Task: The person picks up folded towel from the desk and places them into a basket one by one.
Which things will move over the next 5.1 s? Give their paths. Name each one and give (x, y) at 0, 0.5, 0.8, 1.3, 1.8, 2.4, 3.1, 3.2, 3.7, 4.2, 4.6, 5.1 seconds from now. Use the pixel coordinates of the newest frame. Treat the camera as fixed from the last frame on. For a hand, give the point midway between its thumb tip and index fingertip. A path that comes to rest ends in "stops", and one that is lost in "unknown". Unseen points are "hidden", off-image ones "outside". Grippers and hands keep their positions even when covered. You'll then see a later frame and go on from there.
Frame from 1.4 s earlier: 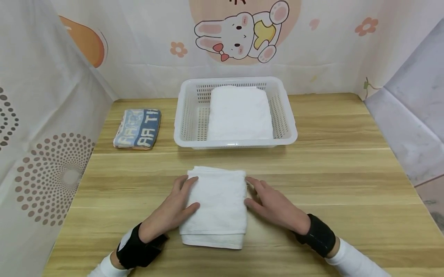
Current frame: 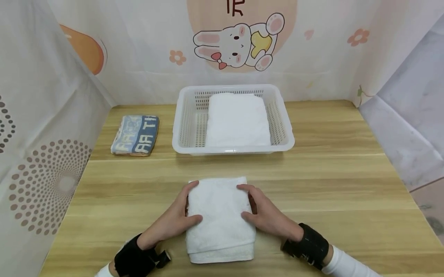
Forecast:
folded white towel: (220, 219) (222, 225) (222, 212) (230, 174) (236, 139) (236, 122) stops
left hand: (204, 200) (209, 206) (209, 198) (213, 157) (221, 122) (223, 106) (226, 108) (226, 109) (228, 119) (227, 127) (221, 128) (217, 136)
right hand: (244, 202) (243, 204) (248, 193) (259, 157) (265, 123) (264, 104) (260, 105) (260, 107) (260, 120) (257, 128) (260, 128) (260, 140)

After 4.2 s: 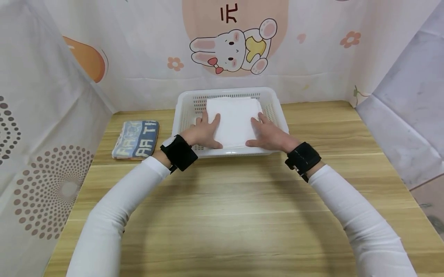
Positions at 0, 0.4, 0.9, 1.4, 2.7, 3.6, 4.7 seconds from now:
left hand: (225, 129) (219, 130) (214, 138) (219, 154) (189, 163) (151, 136) (138, 139)
right hand: (254, 130) (256, 129) (256, 142) (249, 160) (250, 170) unknown

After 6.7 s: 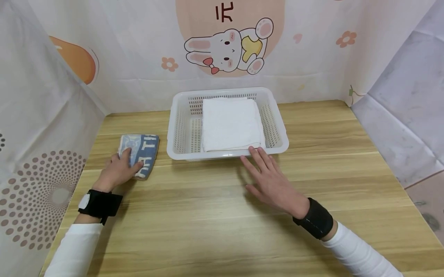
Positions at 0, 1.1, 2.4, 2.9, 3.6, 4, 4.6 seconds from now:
folded blue patterned towel: (139, 154) (142, 163) (146, 177) (150, 180) (154, 185) (159, 189) (167, 194)
left hand: (137, 156) (140, 164) (145, 177) (148, 181) (151, 186) (155, 190) (162, 195)

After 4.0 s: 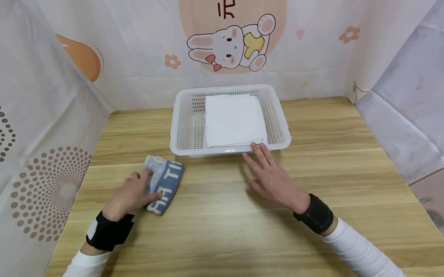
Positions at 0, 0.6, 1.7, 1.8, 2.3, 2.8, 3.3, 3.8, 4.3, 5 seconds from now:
folded blue patterned towel: (162, 184) (170, 189) (181, 193) (183, 193) (188, 194) (195, 195) (201, 195) (205, 195) (210, 197) (213, 200)
left hand: (158, 186) (166, 191) (175, 192) (175, 192) (180, 192) (187, 193) (191, 192) (193, 189) (199, 189) (206, 194)

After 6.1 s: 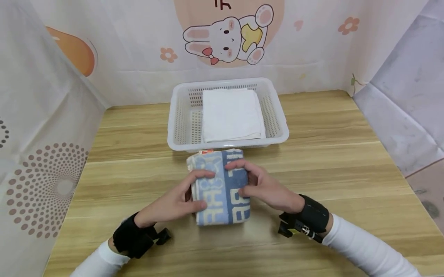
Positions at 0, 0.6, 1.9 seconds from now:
folded blue patterned towel: (220, 187) (233, 123) (233, 114)
left hand: (214, 190) (223, 124) (224, 112)
right hand: (235, 182) (250, 117) (249, 110)

